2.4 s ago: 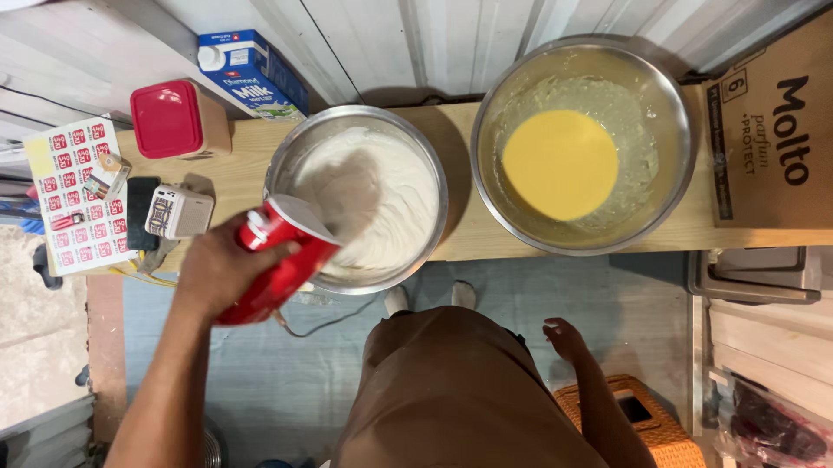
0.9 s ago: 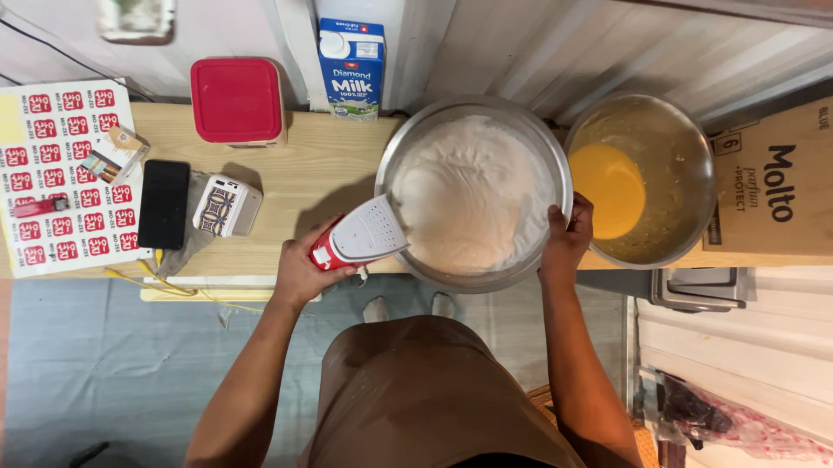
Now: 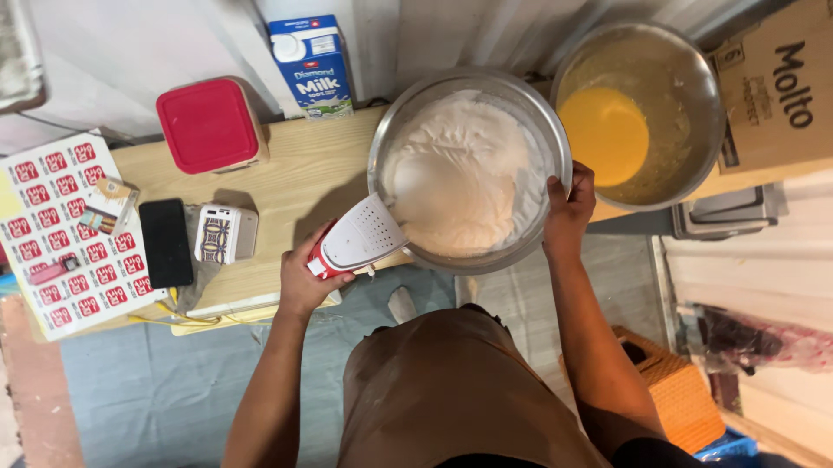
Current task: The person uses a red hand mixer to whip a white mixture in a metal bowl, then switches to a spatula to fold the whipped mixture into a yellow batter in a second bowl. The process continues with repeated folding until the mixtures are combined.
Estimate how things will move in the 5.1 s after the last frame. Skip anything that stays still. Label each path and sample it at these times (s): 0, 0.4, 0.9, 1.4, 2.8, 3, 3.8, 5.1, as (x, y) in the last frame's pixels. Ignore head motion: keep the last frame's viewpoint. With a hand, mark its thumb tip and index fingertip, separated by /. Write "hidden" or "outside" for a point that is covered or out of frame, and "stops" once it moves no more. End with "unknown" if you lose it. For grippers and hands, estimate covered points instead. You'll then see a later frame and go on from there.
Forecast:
red hand mixer: (354, 241) (350, 241) (348, 241) (348, 241) (435, 166) (413, 192) (454, 213) (414, 243)
metal bowl of white whipped mixture: (469, 170) (469, 170) (465, 168) (465, 168) (439, 180) (442, 184) (437, 193) (435, 193)
left hand: (360, 278)/(332, 222) (355, 280)/(328, 224) (352, 277)/(323, 223) (352, 276)/(325, 223) (467, 184)/(422, 129) (455, 207)/(411, 156) (495, 217)/(445, 171) (436, 222)/(389, 203)
right hand: (552, 178)/(561, 171) (546, 182)/(554, 175) (538, 180)/(547, 187) (539, 181)/(546, 184) (508, 185)/(499, 185) (507, 179)/(499, 189) (503, 170)/(497, 185) (503, 170)/(495, 184)

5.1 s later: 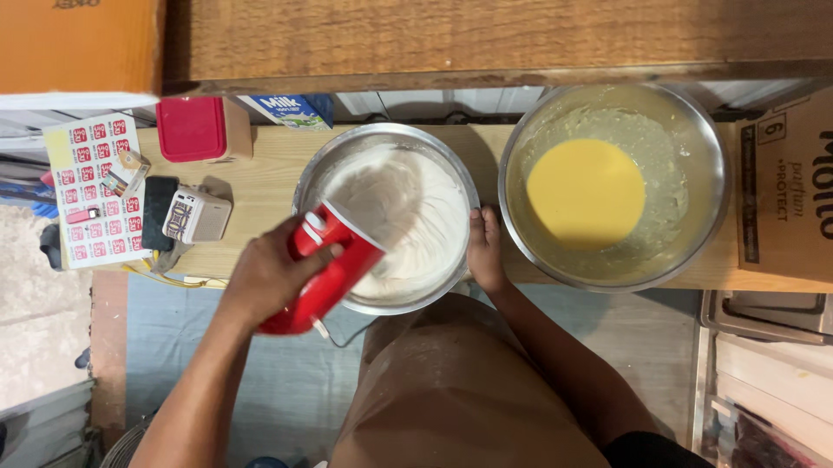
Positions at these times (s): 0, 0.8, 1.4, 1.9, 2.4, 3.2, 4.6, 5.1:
red hand mixer: (319, 266) (312, 245) (329, 261) (383, 225) (368, 244) (378, 218) (367, 222) (358, 240)
left hand: (337, 252)/(313, 223) (330, 224)/(312, 203) (350, 244)/(331, 216) (399, 214)/(379, 181) (391, 237)/(372, 197) (405, 226)/(377, 174) (387, 234)/(359, 184) (381, 240)/(359, 196)

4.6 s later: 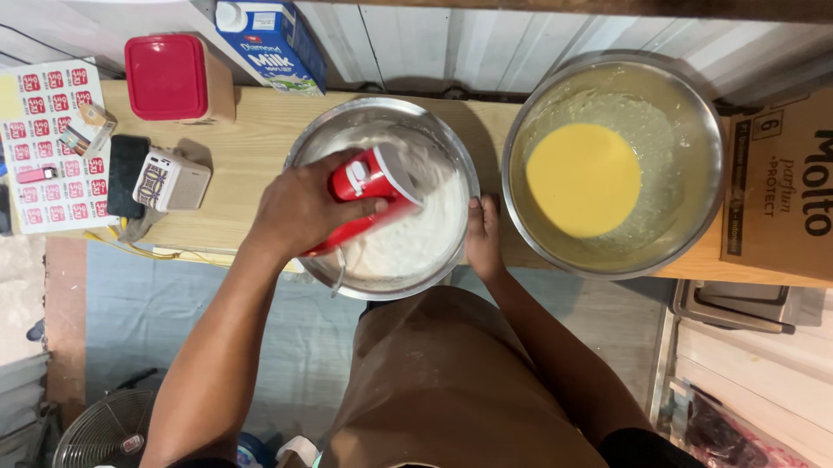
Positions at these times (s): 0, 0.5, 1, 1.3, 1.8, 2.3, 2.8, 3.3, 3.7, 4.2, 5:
red hand mixer: (364, 198) (355, 215) (328, 229) (373, 204) (298, 249) (342, 250) (293, 248) (313, 189) (334, 180) (302, 266) (350, 259)
metal bowl of white whipped mixture: (383, 199) (380, 199) (379, 199) (380, 197) (376, 197) (396, 186) (398, 184) (395, 187) (394, 187) (394, 185) (384, 187)
left hand: (386, 210)/(356, 156) (381, 217)/(356, 170) (364, 226)/(333, 184) (380, 189)/(359, 167) (291, 225)/(277, 214) (328, 229)/(320, 218) (269, 223)/(270, 234) (299, 156)/(295, 167) (325, 148)/(316, 146) (285, 243)/(281, 248) (345, 250)/(337, 230)
right hand: (473, 199)/(468, 207) (472, 198)/(467, 205) (469, 195)/(466, 204) (473, 195)/(473, 205) (467, 196)/(468, 203) (489, 194)/(489, 205) (490, 193)/(489, 204) (486, 200)/(488, 209) (487, 202)/(487, 212) (486, 199)/(486, 210) (471, 203)/(472, 212)

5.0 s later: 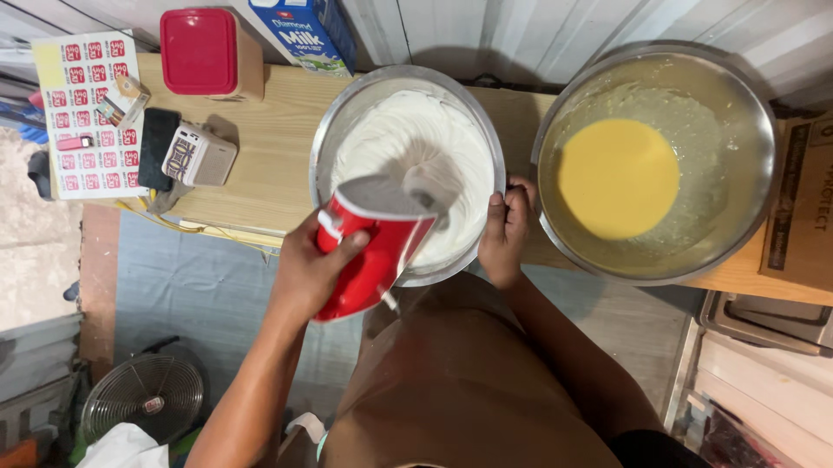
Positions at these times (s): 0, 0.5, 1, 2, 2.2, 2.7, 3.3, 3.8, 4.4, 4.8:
red hand mixer: (368, 244) (343, 212) (356, 218) (312, 170) (303, 192) (273, 250) (333, 181) (316, 233) (355, 225) (321, 232)
metal bowl of white whipped mixture: (407, 174) (408, 175) (407, 177) (421, 186) (428, 188) (406, 176) (391, 180) (407, 179) stops
left hand: (364, 236)/(357, 215) (337, 195)/(330, 182) (352, 205)/(342, 183) (303, 145)/(299, 150) (297, 171)/(296, 163) (261, 253)/(263, 216) (304, 150)/(320, 153) (292, 194)/(305, 204) (328, 187)/(341, 192) (308, 203)/(315, 194)
right hand: (495, 196)/(496, 205) (497, 196)/(497, 201) (497, 197)/(497, 206) (501, 230)/(499, 242) (509, 236)/(502, 244) (486, 227)/(483, 232) (470, 222)/(471, 233) (495, 205)/(495, 217) (498, 188)/(498, 199) (498, 184)/(499, 193)

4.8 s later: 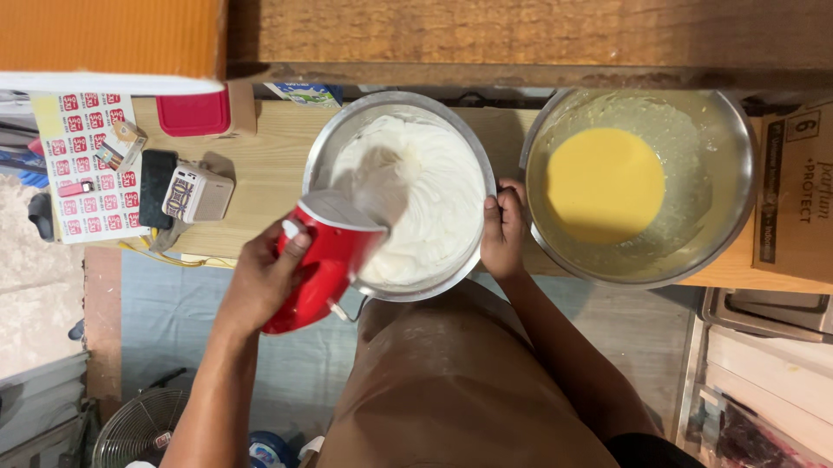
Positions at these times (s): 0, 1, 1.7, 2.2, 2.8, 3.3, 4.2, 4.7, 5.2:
red hand mixer: (320, 260) (318, 242) (332, 251) (348, 271) (309, 225) (372, 229) (361, 193) (311, 236) (393, 208)
metal bowl of white whipped mixture: (400, 195) (402, 199) (404, 202) (405, 199) (399, 199) (384, 212) (403, 208) (389, 189) (405, 192)
left hand: (306, 233)/(312, 223) (288, 210)/(300, 216) (301, 209)/(315, 221) (317, 236)/(331, 240) (291, 191)/(300, 189) (372, 200)/(367, 194) (366, 165)/(365, 145) (325, 207)/(326, 187) (393, 174)/(378, 171)
right hand: (489, 199)/(491, 208) (489, 214)/(490, 217) (494, 220)/(496, 224) (496, 212)/(496, 218) (488, 210)/(489, 212) (474, 222)/(474, 231) (466, 276)/(467, 269) (478, 219)/(481, 213) (492, 216)/(496, 203)

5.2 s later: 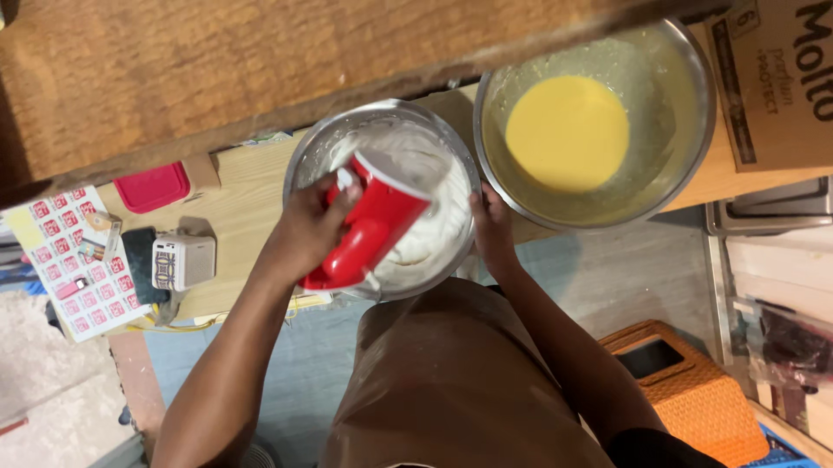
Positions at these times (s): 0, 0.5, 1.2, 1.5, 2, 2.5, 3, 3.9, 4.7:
red hand mixer: (366, 221) (320, 209) (350, 275) (388, 233) (311, 251) (328, 273) (300, 297) (312, 280) (314, 277)
metal bowl of white whipped mixture: (381, 199) (382, 206) (378, 226) (378, 224) (378, 222) (393, 210) (411, 209) (397, 223) (387, 217)
left hand: (354, 189)/(342, 188) (313, 172)/(309, 162) (360, 248)/(345, 222) (398, 223)/(373, 187) (305, 219)/(297, 208) (317, 265)/(305, 232) (286, 306)/(278, 269) (292, 278)/(289, 240) (303, 264)/(296, 233)
right hand: (471, 197)/(472, 183) (460, 218)/(456, 187) (466, 212)/(445, 208) (471, 202)/(444, 203) (453, 214)/(446, 196) (472, 213)/(466, 186) (490, 226)/(497, 194) (468, 259)/(477, 226) (465, 222)/(468, 188)

